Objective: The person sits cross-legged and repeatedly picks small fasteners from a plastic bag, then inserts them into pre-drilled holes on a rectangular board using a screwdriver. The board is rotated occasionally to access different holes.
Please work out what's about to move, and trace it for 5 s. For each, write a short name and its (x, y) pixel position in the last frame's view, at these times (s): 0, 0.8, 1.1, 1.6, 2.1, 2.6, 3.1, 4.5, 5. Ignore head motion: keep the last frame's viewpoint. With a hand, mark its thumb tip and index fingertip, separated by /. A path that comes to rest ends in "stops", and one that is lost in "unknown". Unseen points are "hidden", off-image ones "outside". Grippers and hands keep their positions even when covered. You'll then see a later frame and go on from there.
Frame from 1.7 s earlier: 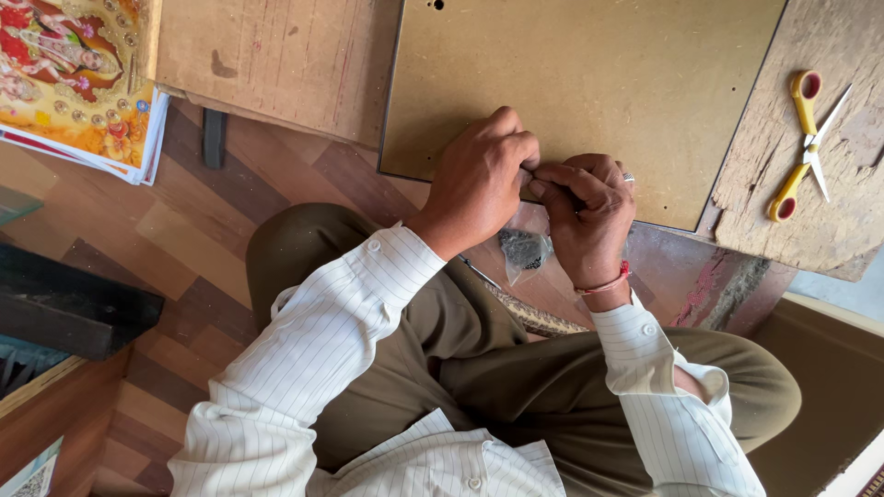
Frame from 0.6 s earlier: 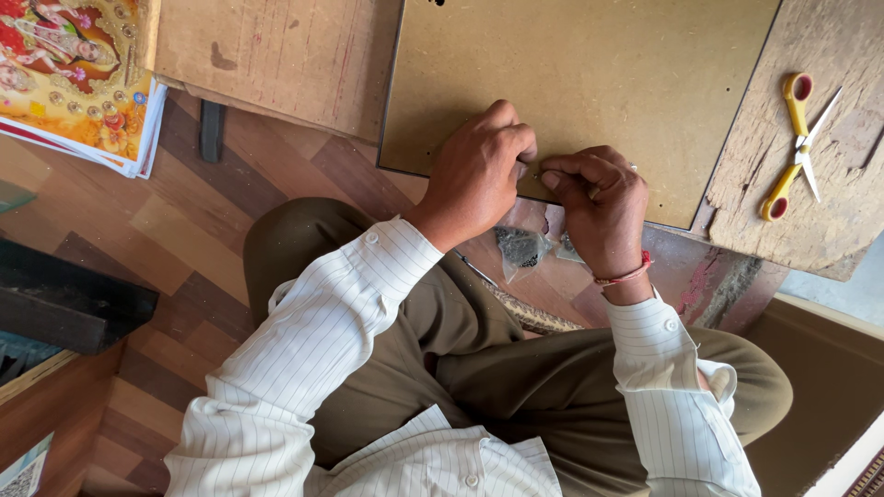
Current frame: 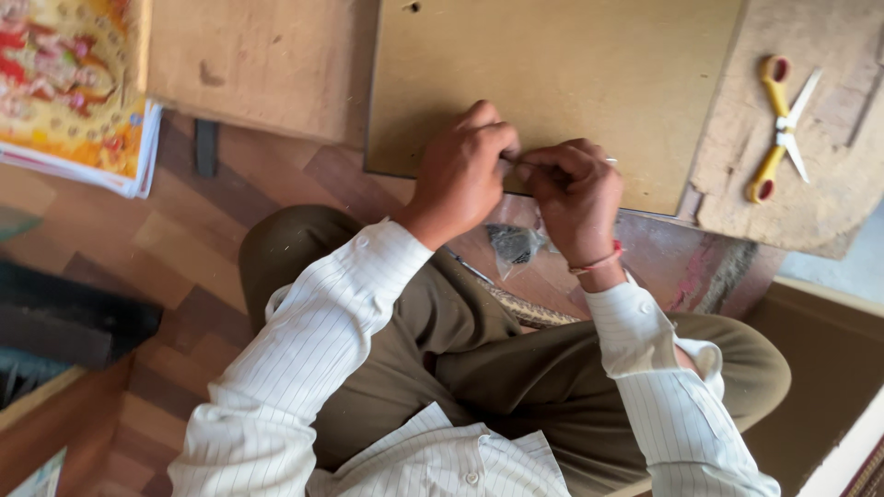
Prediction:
black-handled screwdriver: (472, 271) (472, 271) (472, 271) (472, 271) hidden hidden hidden hidden (540, 275)
left hand: (494, 160)/(504, 158) (493, 149)/(498, 143) (496, 144)/(497, 140) (509, 146)/(498, 144) (501, 136)/(500, 134) (498, 130)/(501, 131) (494, 153)/(498, 140) (452, 235)/(456, 238) (517, 268)/(527, 262)
right hand: (529, 172)/(529, 160) (524, 159)/(522, 151) (608, 148)/(603, 139) (509, 280)/(513, 273) (514, 275)/(513, 264) (526, 269)/(529, 259) (524, 264)/(528, 257) (683, 217)/(694, 217) (539, 300)/(565, 254)

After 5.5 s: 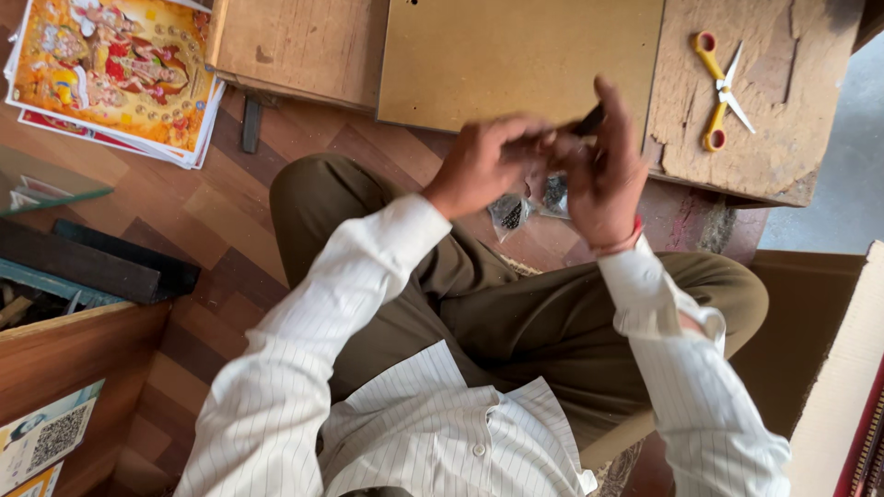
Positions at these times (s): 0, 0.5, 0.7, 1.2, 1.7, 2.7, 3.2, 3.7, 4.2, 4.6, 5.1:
black-handled screwdriver: (569, 128) (535, 95) (538, 97) (525, 94) (525, 95) (529, 91) (538, 91) (533, 95) (538, 92) stops
left hand: (542, 159)/(549, 133) (514, 110)/(519, 97) (516, 117)/(518, 104) (513, 113)/(512, 99) (513, 113)/(513, 101) (515, 113)/(515, 103) (515, 116)/(514, 106) (513, 119)/(510, 109) (520, 113)/(517, 103) (520, 116)/(516, 107) (522, 113)/(512, 109)
right hand: (569, 137)/(598, 86) (535, 91)/(544, 57) (531, 92)/(546, 60) (529, 86)/(541, 53) (528, 87)/(540, 55) (528, 87)/(545, 55) (527, 79)/(552, 70) (519, 87)/(536, 70) (520, 78)/(546, 80) (520, 84)/(546, 86) (526, 84)/(537, 46)

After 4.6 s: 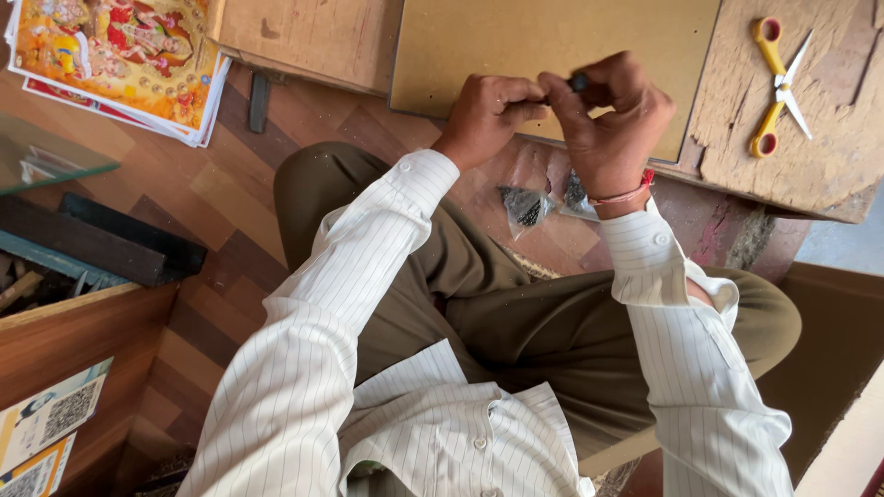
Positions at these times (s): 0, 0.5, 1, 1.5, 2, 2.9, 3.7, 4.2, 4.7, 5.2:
black-handled screwdriver: (572, 84) (571, 80) (557, 83) (559, 86) (562, 87) (565, 82) (555, 78) (552, 82) (552, 81) (560, 74)
right hand: (550, 76)/(579, 80) (557, 78)/(572, 35) (555, 82)/(558, 41) (556, 80)/(557, 62) (555, 81)/(561, 38) (559, 81)/(567, 70) (565, 72)/(562, 29) (555, 75)/(556, 44) (556, 75)/(553, 58) (553, 79)/(563, 48)

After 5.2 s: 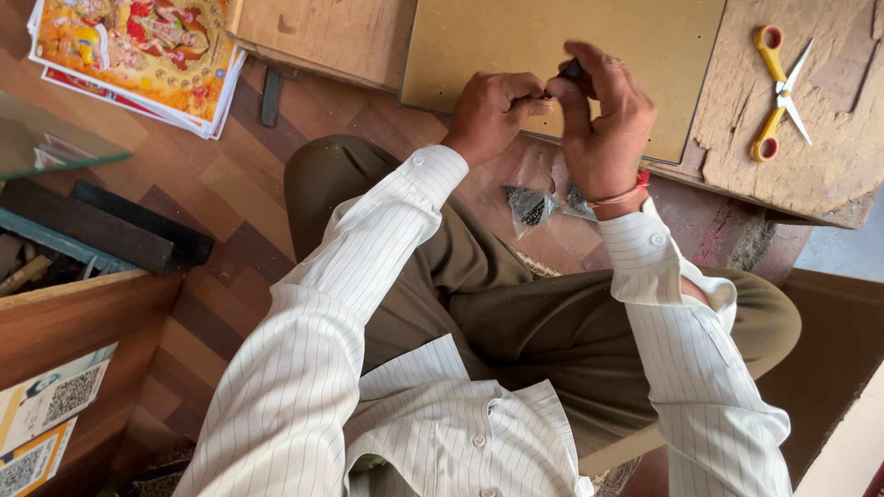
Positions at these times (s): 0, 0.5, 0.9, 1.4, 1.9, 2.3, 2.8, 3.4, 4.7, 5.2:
black-handled screwdriver: (566, 73) (570, 80) (569, 84) (573, 82) (572, 80) (668, 69) (798, 131) (760, 131) (666, 165) (698, 162)
small metal screw: hidden hidden hidden hidden hidden hidden hidden hidden (623, 152) (656, 144)
left hand: (550, 104)/(543, 96) (551, 107)/(544, 99) (553, 105)/(545, 100) (552, 104)/(550, 101) (549, 102)/(551, 97) (523, 86)/(522, 79) (519, 213)/(519, 211) (510, 198)/(512, 199) (603, 153)/(609, 155) (635, 136)/(638, 142)
right hand: (560, 77)/(571, 46) (564, 82)/(577, 74) (566, 86)/(569, 56) (561, 79)/(569, 72) (558, 72)/(568, 71) (713, 45)/(744, 16) (788, 111)/(792, 114) (738, 114)/(743, 114) (630, 166)/(633, 152) (654, 154)/(663, 142)

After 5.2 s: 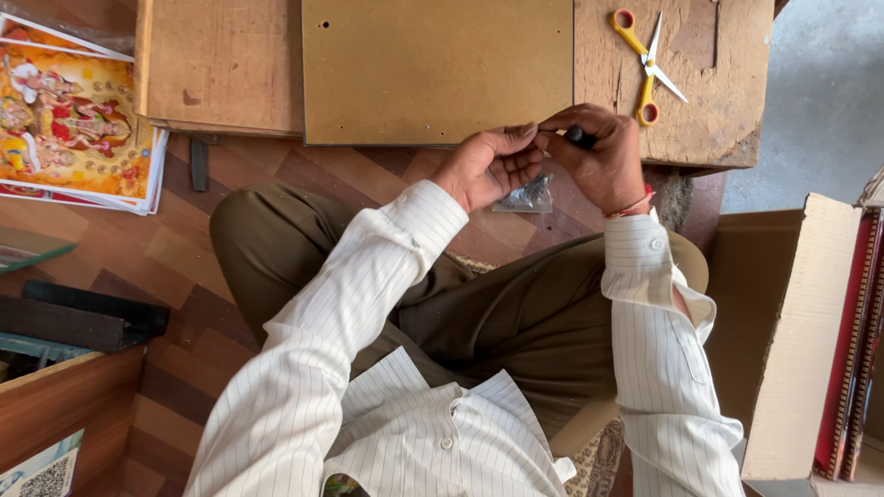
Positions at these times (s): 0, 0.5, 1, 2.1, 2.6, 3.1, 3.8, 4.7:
black-handled screwdriver: (579, 138) (591, 126) (570, 130) (571, 127) (576, 121) (578, 118) (577, 118) (633, 124)
small metal screw: (544, 131) (553, 113) hidden hidden hidden hidden (542, 126) (541, 126)
left hand: (528, 128)/(534, 133) (540, 112)/(546, 115) (521, 120)/(529, 112) (517, 122)/(530, 119) (517, 122)/(530, 119) (521, 120)/(529, 118) (525, 119)/(529, 120) (532, 124)/(531, 126)
right hand: (541, 140)/(545, 127) (561, 119)/(561, 109) (555, 128)/(552, 123) (557, 132)/(552, 126) (555, 134)/(555, 123) (557, 126)/(557, 119) (554, 125)/(556, 119) (632, 84)/(652, 55)

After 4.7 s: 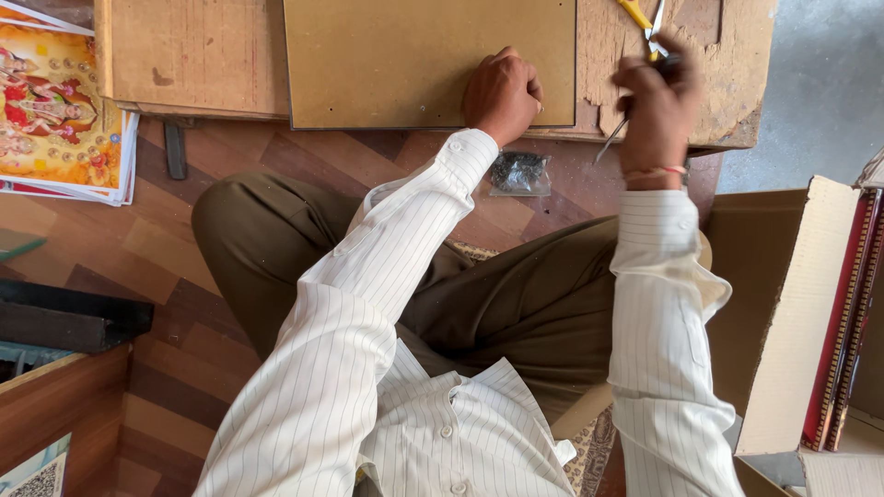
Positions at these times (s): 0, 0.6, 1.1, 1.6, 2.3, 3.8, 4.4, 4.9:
black-handled screwdriver: (635, 104) (593, 88) (593, 96) (587, 96) (587, 97) (575, 89) (583, 86) (573, 85)
left hand: (531, 104)/(530, 106) (532, 100)/(530, 104) (525, 98)/(531, 106) (524, 98)/(531, 106) (530, 99)/(530, 105) (560, 104)/(556, 100) (561, 108)/(558, 100) (561, 105)/(546, 103)
right hand: (636, 62)/(657, 30) (604, 71)/(613, 51) (593, 90)/(618, 54) (583, 91)/(601, 68) (592, 102)/(607, 71) (592, 84)/(594, 58) (578, 80)/(585, 76) (586, 76)/(586, 45)

